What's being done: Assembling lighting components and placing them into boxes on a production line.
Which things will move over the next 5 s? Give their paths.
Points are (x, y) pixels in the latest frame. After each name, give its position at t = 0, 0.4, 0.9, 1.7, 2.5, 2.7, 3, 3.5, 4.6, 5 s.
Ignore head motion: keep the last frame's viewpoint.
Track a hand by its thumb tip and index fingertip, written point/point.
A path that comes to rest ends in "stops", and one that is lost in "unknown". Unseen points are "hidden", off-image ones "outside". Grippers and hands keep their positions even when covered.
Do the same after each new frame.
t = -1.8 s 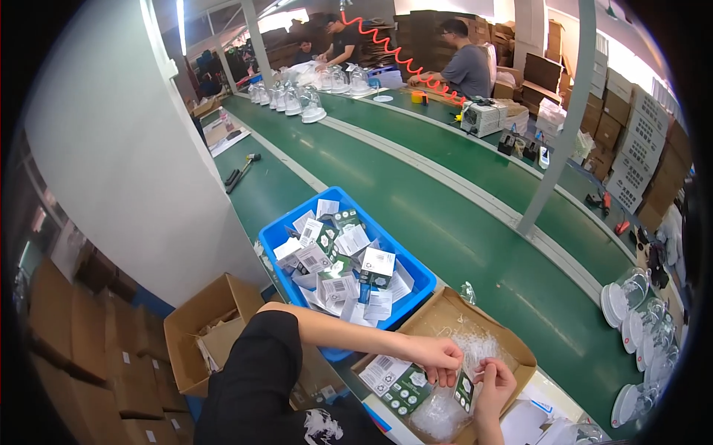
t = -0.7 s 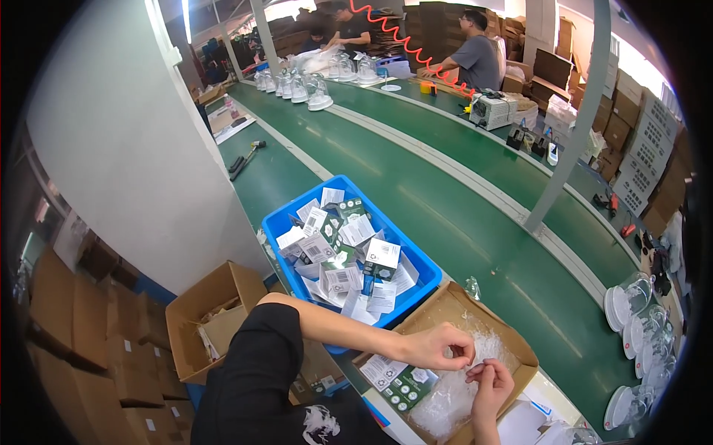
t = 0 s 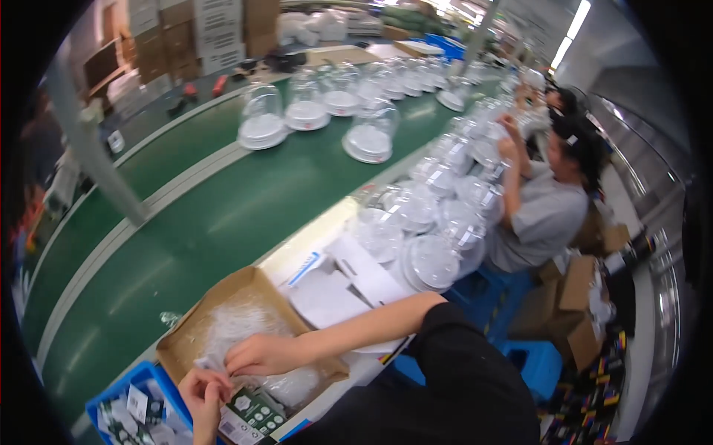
green and white hang tag: (214, 368) (218, 362) (219, 346) (215, 351) (224, 356) (227, 359) (230, 359) (228, 358) (227, 350) (230, 356)
left hand: (215, 380)/(215, 383) (204, 369)/(207, 371) (235, 362)/(225, 348) (230, 359)/(228, 353) (235, 361)/(229, 360) stops
right hand: (240, 378)/(233, 375) (234, 372)/(227, 368) (245, 355)/(233, 353) (246, 346)/(240, 345) (247, 344)/(241, 346) stops

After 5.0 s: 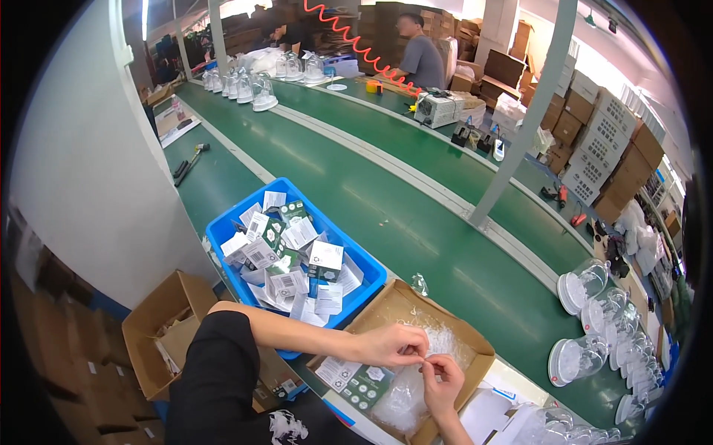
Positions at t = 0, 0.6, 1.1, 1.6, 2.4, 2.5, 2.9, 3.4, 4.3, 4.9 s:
green and white hang tag: (414, 350) (413, 351) (408, 339) (402, 338) hidden hidden hidden hidden (430, 347) (508, 333)
left hand: (419, 362)/(420, 357) (417, 366)/(416, 360) (415, 360)/(446, 321) outside (460, 334)/(622, 342) (530, 298)/(638, 334) (593, 164)/(657, 272) (585, 125)/(665, 258) (496, 306)/(501, 295) (497, 334)/(514, 287)
right hand: (426, 362)/(427, 360) (421, 364)/(423, 363) (426, 359)/(427, 359) (425, 356)/(426, 357) (414, 363)/(424, 351) (418, 363)/(426, 354) (423, 367)/(424, 365) (420, 362)/(423, 359) (467, 353)/(464, 353) (540, 334)/(536, 336)

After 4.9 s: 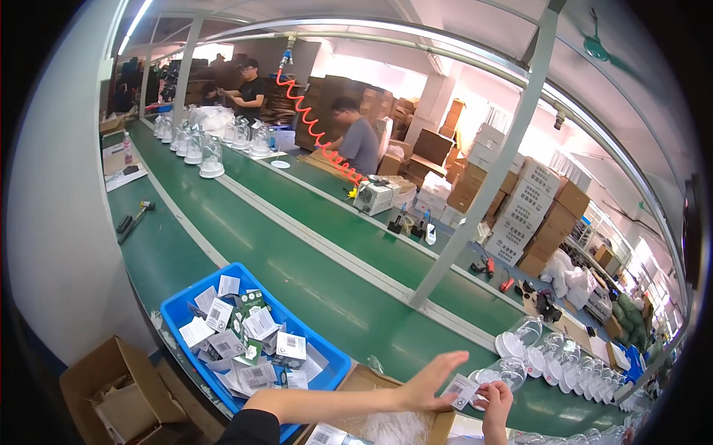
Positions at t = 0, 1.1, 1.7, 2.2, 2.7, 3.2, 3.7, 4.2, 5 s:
clear dome lamp with white base: (500, 378) (500, 378) (500, 378) (500, 378) (500, 378) (500, 378) (500, 378) (466, 374) (395, 283)
green and white hang tag: (461, 390) (498, 379) (519, 359) (518, 357) (511, 360) (517, 347) hidden hidden hidden
left hand: (456, 394)/(465, 355) (468, 388)/(478, 380) (498, 354)/(498, 349) (494, 348)/(494, 345) (485, 354)/(488, 348) (496, 353)/(501, 348) (490, 349)/(489, 348) (485, 346)/(486, 342) (408, 256)/(401, 252)
right hand: (491, 385)/(488, 387) (491, 382)/(493, 381) (512, 362)/(512, 362) (502, 357)/(504, 358) (492, 360)/(496, 362) (501, 352)/(505, 346) (494, 354)/(499, 351) (495, 351)/(498, 346) (424, 387)/(440, 359)

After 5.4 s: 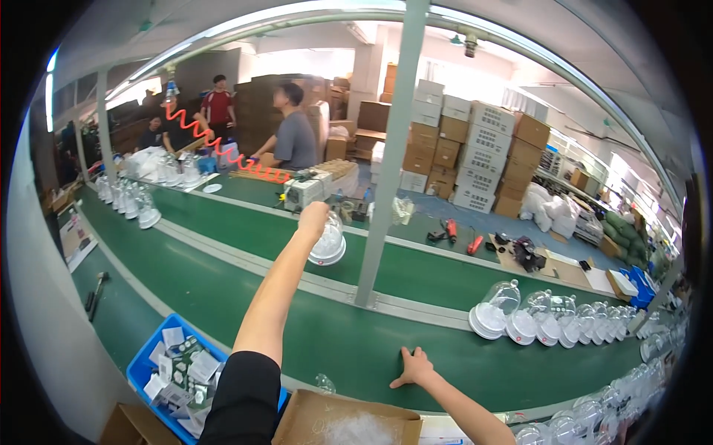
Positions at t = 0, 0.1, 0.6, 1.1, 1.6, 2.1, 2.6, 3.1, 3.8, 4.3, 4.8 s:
clear dome lamp with white base: (326, 239) (340, 243) (327, 248) (231, 225) stops
green and white hang tag: hidden hidden (336, 207) (280, 258) stops
green and white hang tag: hidden hidden hidden hidden hidden hidden outside (323, 435) (374, 438) (375, 437) (368, 429)
left hand: (328, 219)/(325, 215) (333, 212)/(330, 217) (328, 230)/(329, 212) (333, 416)/(344, 404) (324, 443)/(331, 434) outside outside (309, 421)/(308, 413) (342, 415)/(357, 419) (359, 422)/(365, 411) (363, 425)/(369, 418)
right hand: (391, 388)/(405, 348) (390, 387)/(403, 347) (375, 384)/(388, 341) (373, 372)/(385, 345) outside/(356, 440) (357, 443)/(362, 442) (363, 442)/(369, 440) (367, 439)/(367, 432) (374, 430)/(376, 426) (375, 427)/(377, 425) (376, 427)/(374, 429)

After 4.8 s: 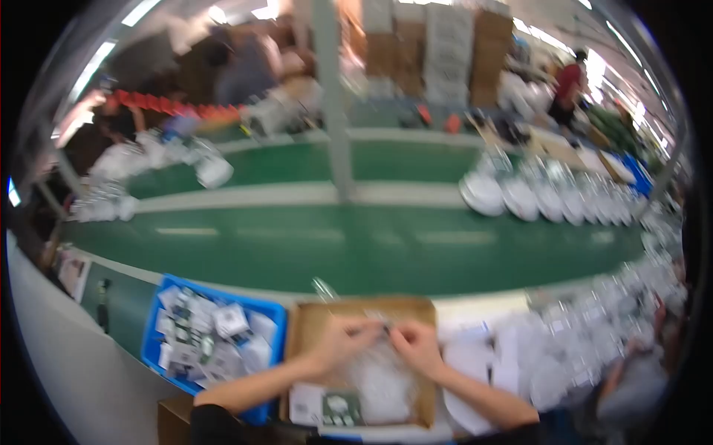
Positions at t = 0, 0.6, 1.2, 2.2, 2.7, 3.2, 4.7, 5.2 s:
green and white hang tag: (377, 328) (377, 327) (377, 330) (393, 330) (390, 327) (387, 324) (384, 346) (376, 339)
left hand: (379, 331)/(384, 322) (392, 331)/(395, 321) (389, 330)/(393, 321) (397, 336)/(403, 325) (379, 327)/(382, 316) (376, 317)/(381, 309) (386, 330)/(391, 324) (376, 335)/(382, 332)
right hand: (395, 333)/(393, 336) (400, 320)/(400, 325) (400, 324)/(399, 330) (405, 319)/(398, 324) (387, 329)/(387, 333) (402, 326)/(396, 321) (392, 351)/(387, 346) (396, 324)/(393, 319)

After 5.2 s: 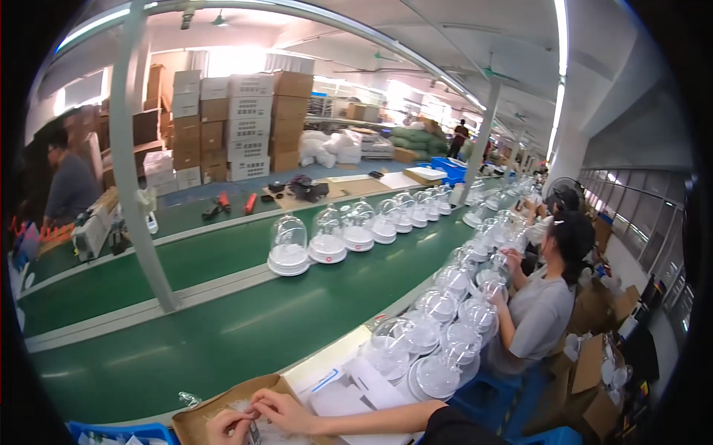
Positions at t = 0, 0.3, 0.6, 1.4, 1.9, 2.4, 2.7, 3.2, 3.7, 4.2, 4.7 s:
green and white hang tag: (250, 426) (252, 421) (251, 429) (262, 425) (262, 427) (261, 422) (263, 425) (261, 428) (253, 423) outside outside
left hand: (246, 422)/(249, 418) (252, 427)/(255, 421) (241, 423)/(240, 414) (255, 416)/(249, 405) (257, 415)/(249, 400) (257, 413)/(249, 400) (256, 413)/(250, 402) (259, 417)/(253, 404) (237, 415)/(235, 406) outside unknown
right hand: (257, 406)/(253, 403) (258, 410)/(248, 407) (252, 414)/(243, 408) (267, 411)/(262, 410) (267, 410)/(264, 407) (266, 405)/(262, 399) (266, 406)/(263, 403) (265, 412)/(263, 410) (268, 406)/(266, 403) (270, 434)/(262, 425) (270, 428)/(266, 422)

